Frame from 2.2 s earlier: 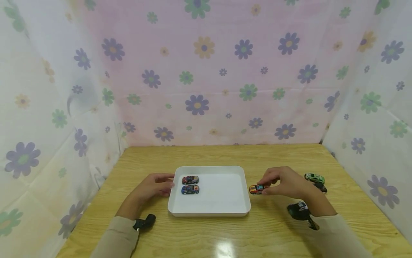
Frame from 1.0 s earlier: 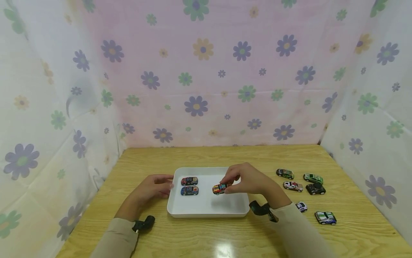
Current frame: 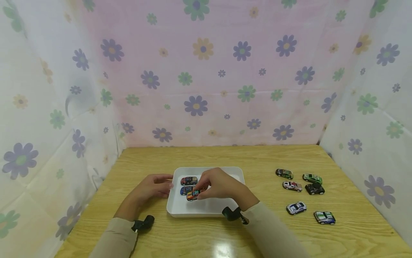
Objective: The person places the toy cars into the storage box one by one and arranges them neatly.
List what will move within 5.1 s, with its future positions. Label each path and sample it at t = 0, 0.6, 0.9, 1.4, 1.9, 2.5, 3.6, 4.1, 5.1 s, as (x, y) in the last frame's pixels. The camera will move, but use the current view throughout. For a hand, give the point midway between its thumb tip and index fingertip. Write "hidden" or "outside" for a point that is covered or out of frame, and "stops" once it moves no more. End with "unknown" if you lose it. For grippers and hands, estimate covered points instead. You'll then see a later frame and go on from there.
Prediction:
orange-red toy car: (195, 194) (190, 197) (191, 197) (189, 199) (189, 201) stops
right hand: (192, 195) (187, 197) (187, 197) (186, 198) (186, 201) (186, 202) (194, 189) (226, 167) (277, 153)

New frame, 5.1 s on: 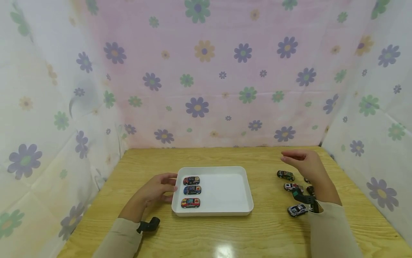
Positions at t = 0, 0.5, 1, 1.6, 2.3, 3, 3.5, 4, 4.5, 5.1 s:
black and lime-green toy car: (286, 176) (286, 176) (286, 176) (285, 175) (284, 175) (282, 171) (279, 167) (273, 162) (261, 159) (241, 160)
right hand: (278, 155) (280, 163) (282, 170) (281, 173) (281, 175) (280, 171) (277, 167) (271, 162) (260, 159) (240, 160)

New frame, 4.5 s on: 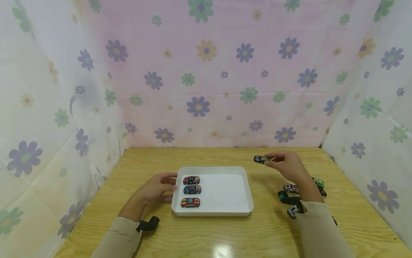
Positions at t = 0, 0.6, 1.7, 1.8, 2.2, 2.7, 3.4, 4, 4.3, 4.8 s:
black and lime-green toy car: (262, 160) (242, 160) (221, 170) (220, 171) (217, 175) (214, 177) stops
right hand: (261, 159) (241, 160) (219, 170) (218, 171) (215, 175) (211, 177) stops

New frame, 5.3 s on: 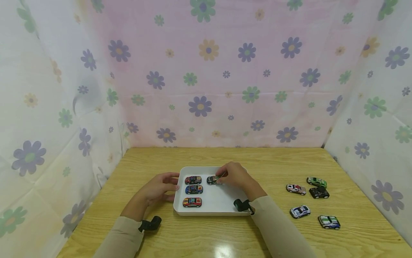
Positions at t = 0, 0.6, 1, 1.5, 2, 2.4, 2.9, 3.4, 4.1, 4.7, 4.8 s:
right hand: (211, 179) (211, 179) (211, 178) (213, 174) (233, 171) (256, 169) (278, 173) (290, 180) (290, 187) stops

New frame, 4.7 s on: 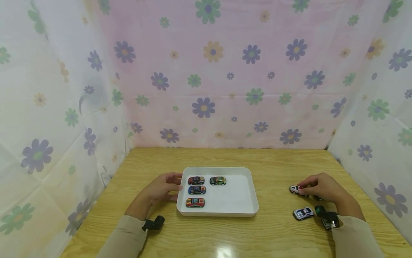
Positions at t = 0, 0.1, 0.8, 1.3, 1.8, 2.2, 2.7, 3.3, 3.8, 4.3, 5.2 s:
white and red toy car: (299, 190) (299, 189) (292, 182) (280, 175) (267, 172) (259, 170) (248, 169) (237, 174) (230, 178) (225, 184) (222, 189)
right hand: (294, 189) (294, 189) (288, 181) (275, 174) (262, 171) (255, 169) (243, 169) (232, 174) (225, 178) (220, 183) (217, 188)

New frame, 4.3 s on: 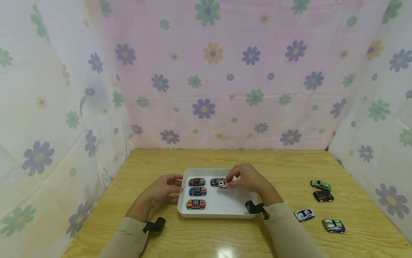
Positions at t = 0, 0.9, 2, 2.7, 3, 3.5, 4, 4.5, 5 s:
white and red toy car: (226, 184) (223, 190) stops
right hand: (221, 184) (218, 188) (215, 191) (215, 191) (215, 190) (215, 188) (221, 185) (235, 185) (251, 186)

